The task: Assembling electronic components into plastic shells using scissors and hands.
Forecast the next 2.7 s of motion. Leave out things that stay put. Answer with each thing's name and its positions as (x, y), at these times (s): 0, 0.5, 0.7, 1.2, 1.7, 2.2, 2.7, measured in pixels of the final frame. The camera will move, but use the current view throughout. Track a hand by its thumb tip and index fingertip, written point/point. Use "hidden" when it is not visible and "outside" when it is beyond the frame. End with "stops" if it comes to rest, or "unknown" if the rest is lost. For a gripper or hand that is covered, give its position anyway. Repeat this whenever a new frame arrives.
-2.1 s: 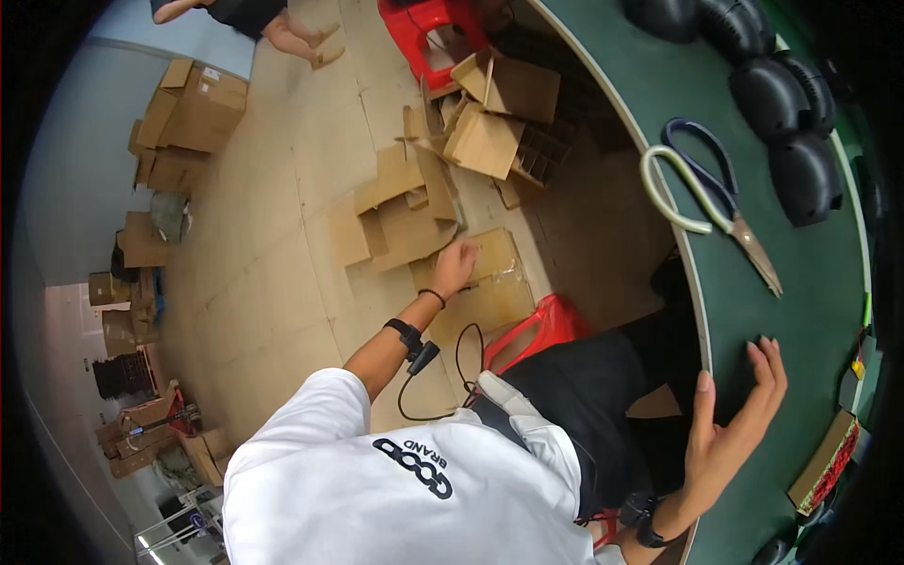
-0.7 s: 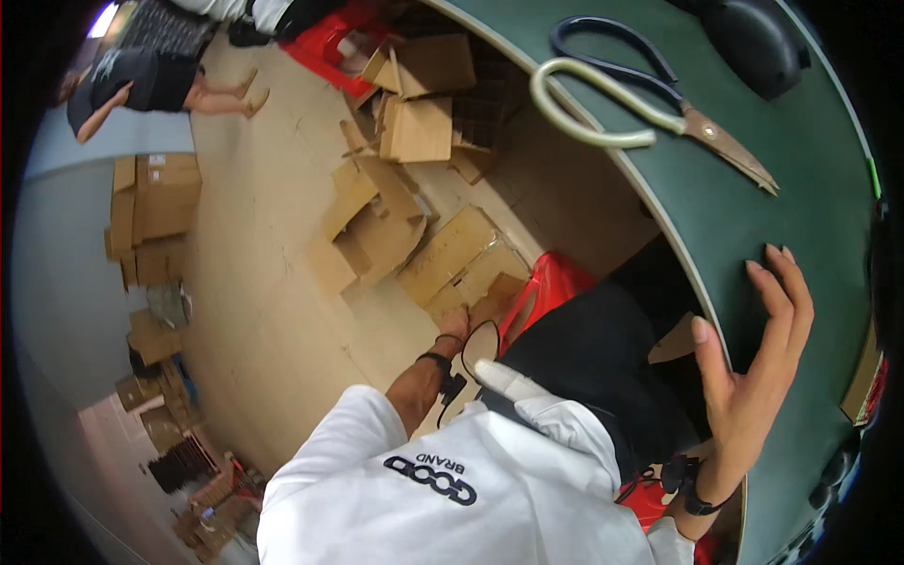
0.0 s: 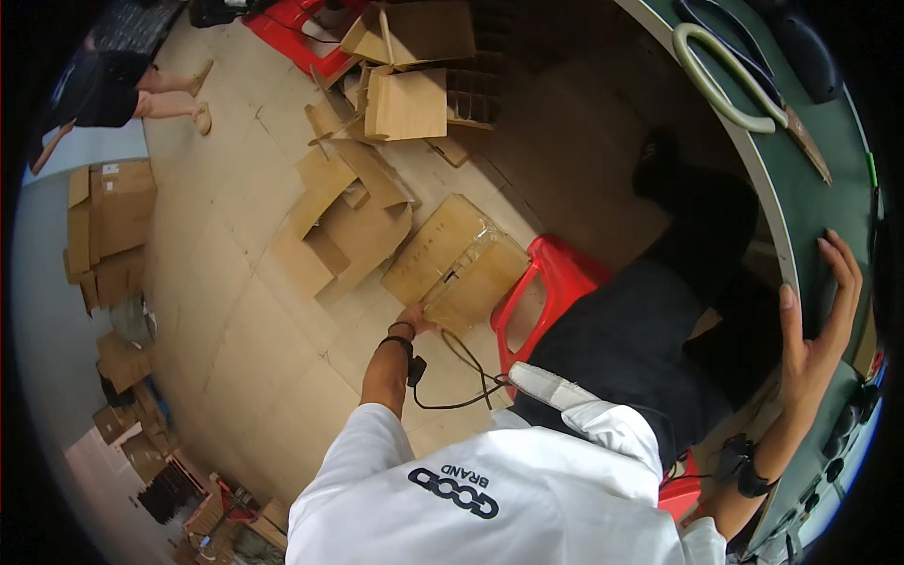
taped cardboard box: (455, 264) (442, 265) (451, 256) (462, 236) (460, 259) (464, 261) (464, 270)
left hand: (436, 326)/(433, 305) (427, 319)/(420, 308) (440, 307)/(428, 304) (466, 275)/(442, 274) (461, 290)/(444, 299) (458, 302)/(449, 300) (699, 76)/(712, 49)
right hand: (792, 285)/(823, 240) (772, 286)/(812, 238) (762, 289)/(805, 252) (753, 289)/(792, 255) (771, 286)/(807, 236) (777, 276)/(813, 227) (827, 278)/(841, 233)

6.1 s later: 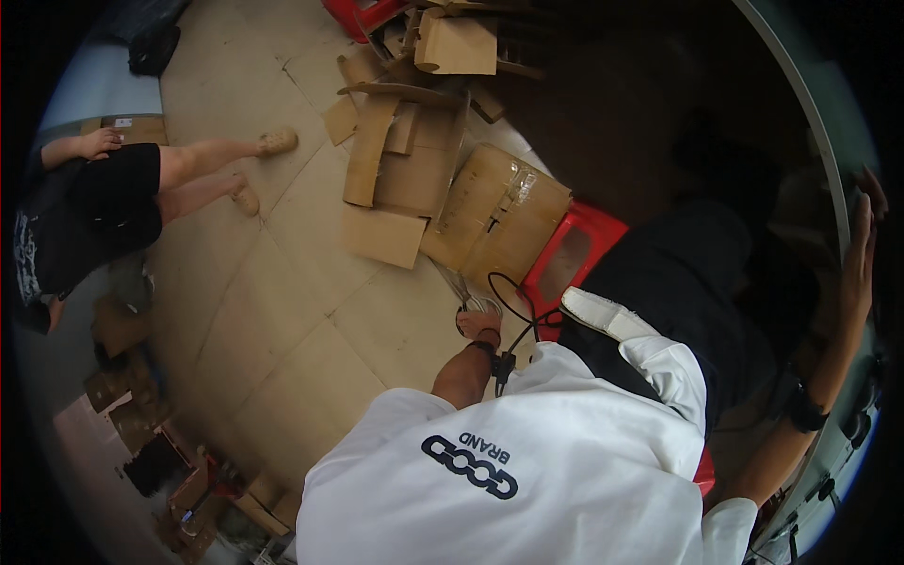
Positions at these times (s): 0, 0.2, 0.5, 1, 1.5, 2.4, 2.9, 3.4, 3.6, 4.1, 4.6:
scissors with blue and white handles: (466, 294) (464, 287) (466, 284) (456, 295) (418, 249) outside hidden hidden hidden hidden hidden
left hand: (492, 296)/(465, 306) (486, 291)/(457, 300) (478, 290)/(459, 299) (469, 299)/(458, 309) (418, 272)/(411, 273) outside unknown

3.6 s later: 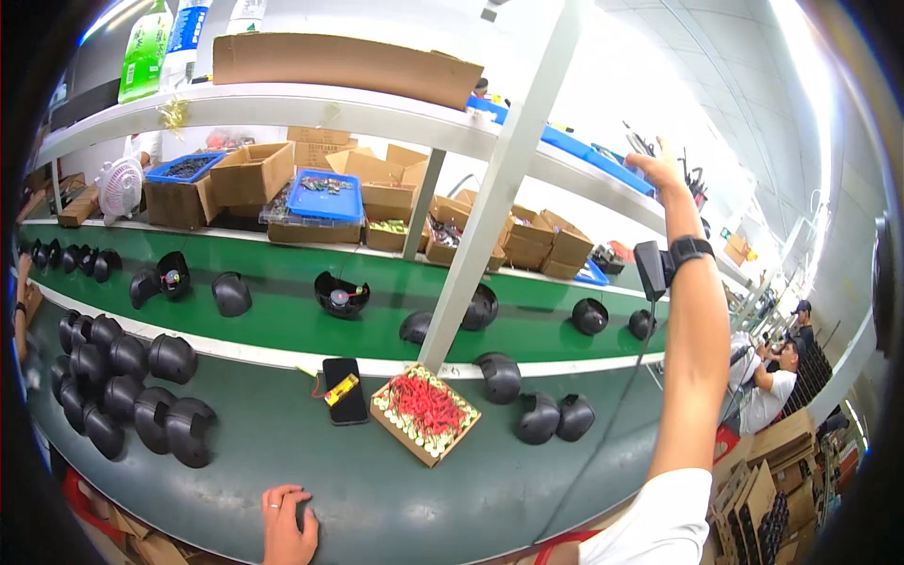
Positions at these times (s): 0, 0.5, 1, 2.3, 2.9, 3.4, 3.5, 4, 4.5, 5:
black shell with speaker and battery: (340, 294) (340, 294) (340, 294) (351, 506) (338, 507) (341, 510) (343, 508) (355, 516) stops
left hand: (307, 515)/(305, 501) (309, 513)/(308, 497) (331, 312)/(315, 305) (316, 530)/(312, 513) (301, 523)/(301, 513) (320, 519)/(316, 520) (323, 519)/(321, 522) (342, 538)/(340, 530) (345, 539)/(337, 527) (349, 545)/(343, 531)
right hand: (623, 159)/(650, 137) (528, 369)/(554, 325) (381, 510)/(376, 492) (381, 487)/(355, 464) (352, 525)/(320, 473) (348, 526)/(332, 473) (349, 526)/(335, 473) (356, 528)/(356, 478) (367, 531)/(362, 476) (353, 527)/(360, 479)

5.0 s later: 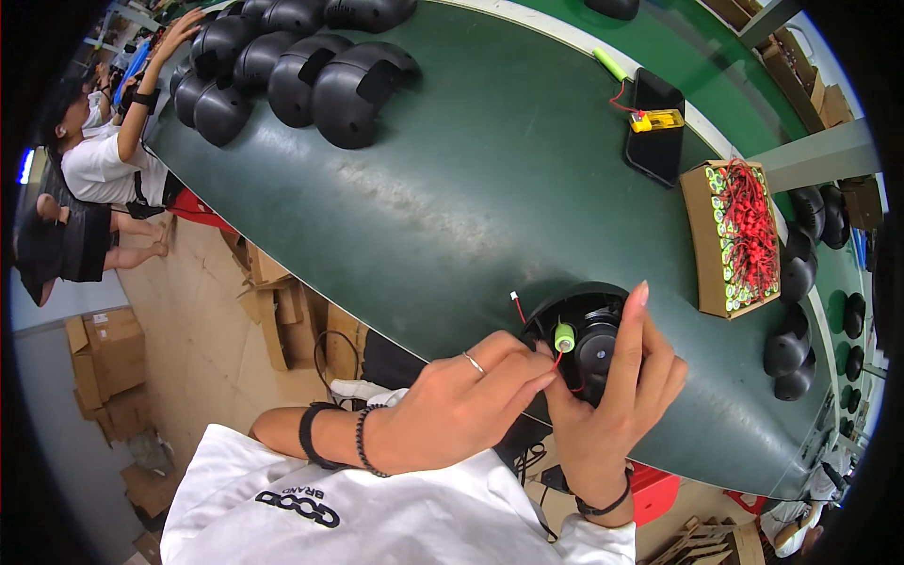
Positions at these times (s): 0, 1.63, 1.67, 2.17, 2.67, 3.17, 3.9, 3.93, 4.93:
black shell with speaker and battery: (588, 339) (596, 257) (595, 259) (588, 252) (581, 242) (560, 237) (553, 201) (554, 203) (539, 265)
black plastic cover shell: (805, 212) (805, 212) (805, 212) (805, 212) (805, 212) (805, 212) (822, 258) (826, 259) (604, 268)
left hand: (536, 372)/(547, 353) (576, 291)/(584, 168) (576, 291)/(583, 169) (570, 295)/(560, 181) (577, 303)/(513, 178) (506, 189)/(545, 196) (563, 181)/(575, 143) (577, 185)/(589, 151) (574, 234)/(611, 195)
right hand: (557, 340)/(638, 287) (620, 318)/(657, 294) (618, 316)/(652, 292) (613, 304)/(627, 296) (605, 280)/(608, 272) (499, 320)/(501, 290) (807, 228)/(831, 242) (820, 240)/(841, 255) (539, 347)/(647, 214)

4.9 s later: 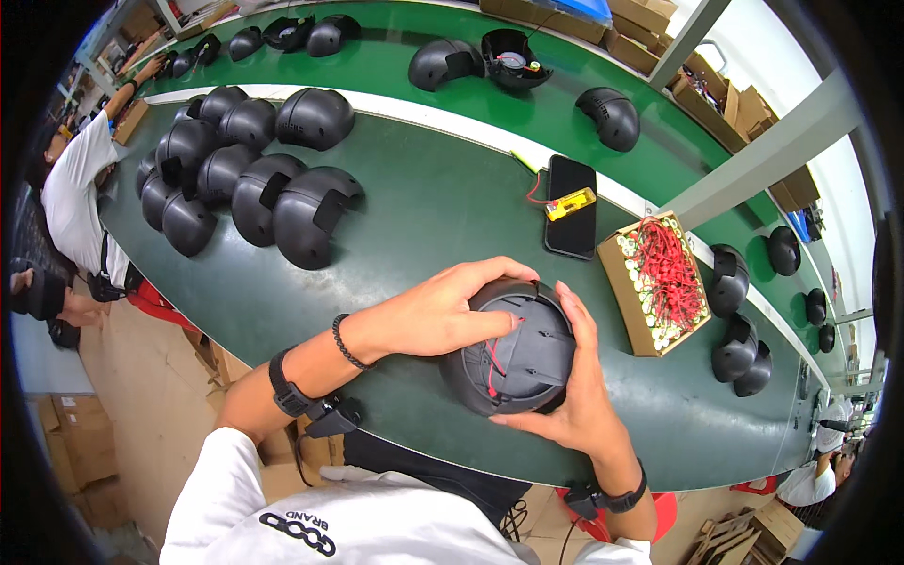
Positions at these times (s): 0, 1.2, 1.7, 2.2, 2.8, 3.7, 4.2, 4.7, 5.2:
black shell with speaker and battery: (483, 353) (467, 97) (413, 54) (440, 47) stops
black plastic cover shell: (537, 346) (498, 97) (428, 54) (455, 50) stops
black shell with speaker and battery: (514, 61) (514, 61) (547, 76) (533, 111) (510, 324) (513, 323) (525, 317) (545, 319) (531, 261)
left hand: (508, 323)/(536, 282) (416, 61)/(432, 69) (386, 33)/(371, 46) (503, 122)/(462, 111) (500, 333)/(513, 266) (481, 350)/(479, 340) (468, 352)/(486, 336) (522, 324)/(541, 257) (520, 270)/(517, 193)
right hand: (497, 417)/(566, 295) (574, 140)/(620, 87) (555, 114)/(574, 107) (555, 164)/(577, 164) (517, 368)/(525, 266) (501, 338)/(544, 270) (508, 338)/(560, 262) (525, 326)/(570, 262) (555, 316)/(587, 262)

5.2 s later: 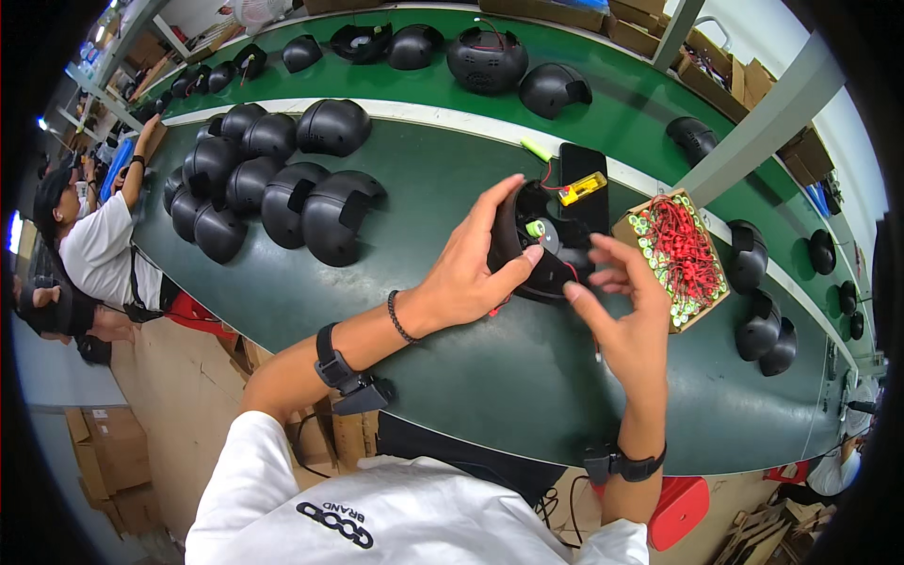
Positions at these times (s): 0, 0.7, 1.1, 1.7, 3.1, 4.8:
black shell with speaker and battery: (541, 243) (542, 240) (521, 211) (484, 234) (502, 320) hidden
black plastic cover shell: (692, 137) (692, 137) (692, 137) (692, 137) (554, 309) hidden
left hand: (532, 253)/(523, 180) (532, 273)/(518, 185) (505, 229)/(467, 164) (442, 190)/(473, 189) (530, 280)/(542, 257) (573, 232)/(581, 227)
right hand: (569, 295)/(595, 240) (575, 273)/(587, 266) (530, 292)/(533, 279) (584, 339)/(584, 316) (529, 392)/(579, 291) (545, 366)/(579, 240)

